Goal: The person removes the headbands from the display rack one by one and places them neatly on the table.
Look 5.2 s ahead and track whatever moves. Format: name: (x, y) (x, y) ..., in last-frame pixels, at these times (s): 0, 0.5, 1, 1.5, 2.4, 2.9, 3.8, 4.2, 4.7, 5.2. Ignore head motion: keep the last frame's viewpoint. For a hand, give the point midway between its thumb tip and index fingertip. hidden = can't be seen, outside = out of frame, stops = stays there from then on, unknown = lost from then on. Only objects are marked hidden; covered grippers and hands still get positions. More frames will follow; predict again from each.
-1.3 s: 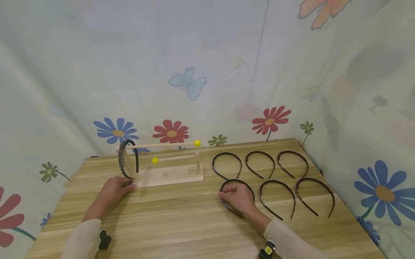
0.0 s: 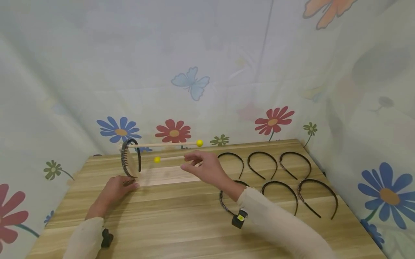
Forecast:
black toothed headband: (130, 157) (130, 157) (130, 157) (129, 155) (131, 152) (137, 147) (152, 146) (158, 143) (164, 136) (179, 130)
right hand: (179, 162) (150, 161) (134, 164) (123, 164) (126, 161) (133, 155) (149, 154) (154, 151) (161, 145) (175, 137)

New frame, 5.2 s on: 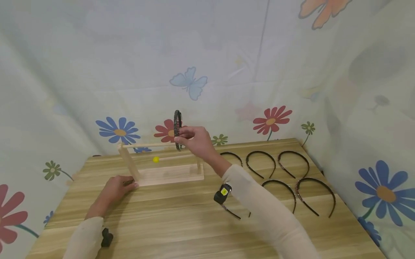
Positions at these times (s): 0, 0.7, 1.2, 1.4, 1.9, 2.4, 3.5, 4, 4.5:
black toothed headband: (178, 130) (194, 131) (202, 135) (206, 138) (210, 147) (205, 162) (199, 190) (198, 195) (198, 199)
right hand: (173, 136) (189, 137) (194, 140) (197, 142) (197, 151) (189, 164) (181, 189) (180, 193) (179, 194)

